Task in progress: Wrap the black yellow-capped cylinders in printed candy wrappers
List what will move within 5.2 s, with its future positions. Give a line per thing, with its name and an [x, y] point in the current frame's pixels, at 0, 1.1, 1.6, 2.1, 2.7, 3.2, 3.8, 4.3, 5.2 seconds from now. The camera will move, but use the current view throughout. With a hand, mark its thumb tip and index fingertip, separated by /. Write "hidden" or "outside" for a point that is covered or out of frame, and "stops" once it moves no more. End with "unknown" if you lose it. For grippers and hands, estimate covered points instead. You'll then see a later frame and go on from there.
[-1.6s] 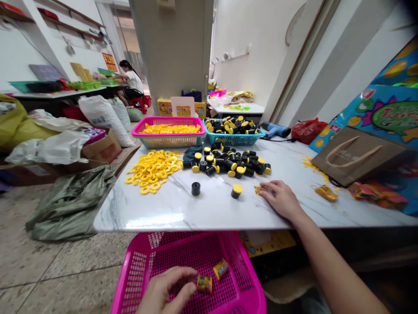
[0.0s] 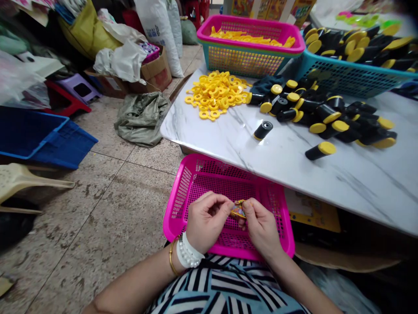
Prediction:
black cylinder with yellow cap: [320, 151] [320, 151] [308, 157] [254, 177] [256, 182] [255, 191] [238, 198] [239, 201] [237, 209]
yellow printed candy wrapper: [238, 209] [229, 202] [228, 188] [232, 179] [239, 181] [239, 188] [230, 196] [236, 201] [237, 209]
left hand: [231, 204]/[233, 207] [231, 203]/[230, 200] [233, 180]/[233, 183] [234, 169]/[235, 172] [240, 170]/[241, 174] [241, 183]/[235, 173] [244, 193]/[242, 189] [245, 204]/[248, 183] [239, 186]/[236, 200]
right hand: [244, 204]/[240, 215] [237, 207]/[233, 211] [312, 156]/[310, 144] [260, 178]/[259, 168] [257, 183]/[262, 175] [261, 198]/[268, 183] [248, 203]/[245, 185] [252, 207]/[252, 194] [244, 208]/[243, 204]

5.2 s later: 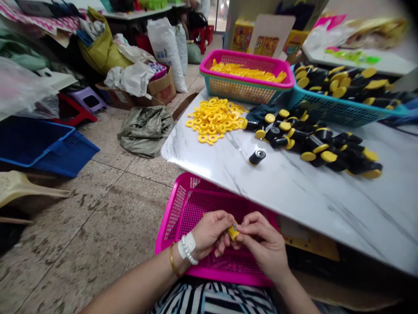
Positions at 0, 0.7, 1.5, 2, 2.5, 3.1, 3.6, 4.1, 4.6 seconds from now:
black cylinder with yellow cap: [233, 232] [248, 231] stops
black cylinder with yellow cap: [257, 157] [257, 157] [288, 168] stops
yellow printed candy wrapper: [233, 232] [248, 231] stops
stack of printed candy wrappers: outside outside outside outside outside [293, 226] [297, 238] [291, 232] [291, 208]
left hand: [233, 214]/[231, 227] [225, 220]/[218, 210] [240, 164]/[236, 166] [233, 163]/[228, 163] [239, 165]/[230, 165] [316, 229]/[303, 223] [322, 238]/[299, 230] [320, 230]/[299, 227] [310, 205]/[289, 200]
right hand: [238, 237]/[237, 234] [264, 167]/[256, 151] [283, 175]/[291, 168] [346, 191]/[352, 179] outside [306, 230]/[300, 222] [323, 241]/[321, 237] [337, 256]/[340, 263] [379, 221]/[375, 203]

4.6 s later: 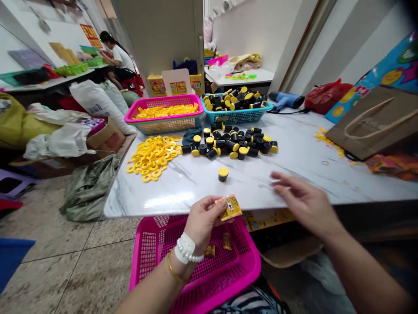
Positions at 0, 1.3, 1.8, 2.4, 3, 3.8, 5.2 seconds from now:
black cylinder with yellow cap: [223, 174] [223, 174] [223, 174] [223, 174] [223, 174] [223, 174] [211, 188]
stack of printed candy wrappers: [229, 208] [243, 203] [233, 206] [226, 203] [209, 183] [223, 186] [235, 170]
left hand: [230, 202]/[226, 202] [241, 201]/[239, 197] [232, 210]/[233, 206] [223, 208]/[220, 191] [204, 178]/[204, 174] [216, 176]/[213, 185] [215, 194]/[212, 183]
right hand: [276, 188]/[274, 175] [251, 204]/[243, 192] [233, 211]/[233, 211] [225, 210]/[227, 207] [228, 183]/[227, 176] [221, 196]/[229, 178] [231, 174]/[238, 160]

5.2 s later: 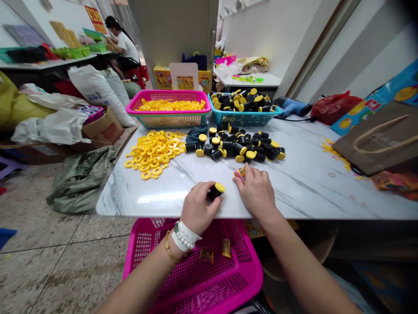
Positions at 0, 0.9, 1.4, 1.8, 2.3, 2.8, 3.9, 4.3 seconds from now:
black cylinder with yellow cap: [216, 191] [219, 190] [222, 190] [224, 190] [227, 189] [210, 200] stops
stack of printed candy wrappers: [241, 174] [245, 176] [245, 175] [249, 177] [243, 172] [244, 179] stops
yellow printed candy wrapper: hidden hidden hidden hidden hidden [230, 210] [201, 245] [193, 247]
left hand: [219, 197]/[218, 185] [216, 198]/[209, 179] [242, 185]/[245, 179] [245, 181]/[246, 184] [230, 190]/[230, 184] [216, 239]/[218, 230] [194, 260]/[195, 258] [193, 258]/[192, 253]
right hand: [236, 178]/[246, 164] [256, 180]/[255, 165] [254, 182]/[250, 182] [270, 185]/[271, 187] [244, 180]/[244, 170] [240, 217]/[229, 206] [205, 242]/[206, 253] [199, 248]/[199, 256]

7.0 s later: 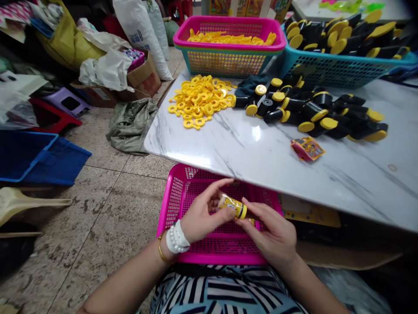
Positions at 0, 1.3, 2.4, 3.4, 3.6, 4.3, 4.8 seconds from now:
black cylinder with yellow cap: [236, 208] [233, 219] hidden hidden hidden hidden hidden
yellow printed candy wrapper: [231, 206] [232, 218] hidden hidden hidden hidden hidden
yellow printed candy wrapper: hidden hidden hidden [282, 167] [257, 185] [259, 188] [256, 193]
left hand: [238, 213]/[237, 187] [230, 207]/[233, 213] [237, 206]/[238, 202] [274, 178]/[265, 178] [259, 177]/[257, 180] [251, 194]/[251, 194] [248, 200]/[252, 195]
right hand: [241, 221]/[242, 201] [241, 219]/[238, 217] [330, 126]/[339, 124] [288, 176]/[288, 167] [263, 197]/[267, 178] [258, 193]/[259, 199] [264, 191]/[259, 204]

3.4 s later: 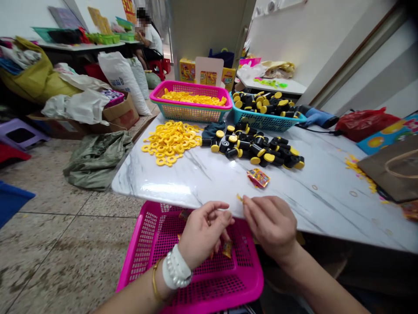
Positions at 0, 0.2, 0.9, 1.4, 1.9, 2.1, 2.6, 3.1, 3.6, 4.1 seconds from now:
black cylinder with yellow cap: hidden hidden hidden hidden hidden hidden [258, 159] [228, 210] [223, 215] [214, 229]
yellow printed candy wrapper: [240, 199] [222, 219] [223, 222] [220, 227] [208, 225] [203, 224] [207, 204] [210, 209] [208, 213] [210, 229]
left hand: [232, 212]/[229, 210] [223, 211]/[223, 214] [216, 228]/[217, 228] [212, 236]/[215, 230] [204, 227]/[204, 230] [199, 227]/[200, 228] [205, 203]/[204, 206] [206, 203]/[204, 207] [206, 206]/[207, 213] [220, 237]/[215, 223]
right hand: [246, 206]/[244, 199] [229, 230]/[227, 212] [221, 227]/[225, 232] [227, 224]/[226, 238] [220, 226]/[218, 231] [258, 187]/[256, 185] [254, 154]/[254, 144] [229, 214]/[217, 198] [222, 219]/[213, 207] [217, 244]/[218, 217]

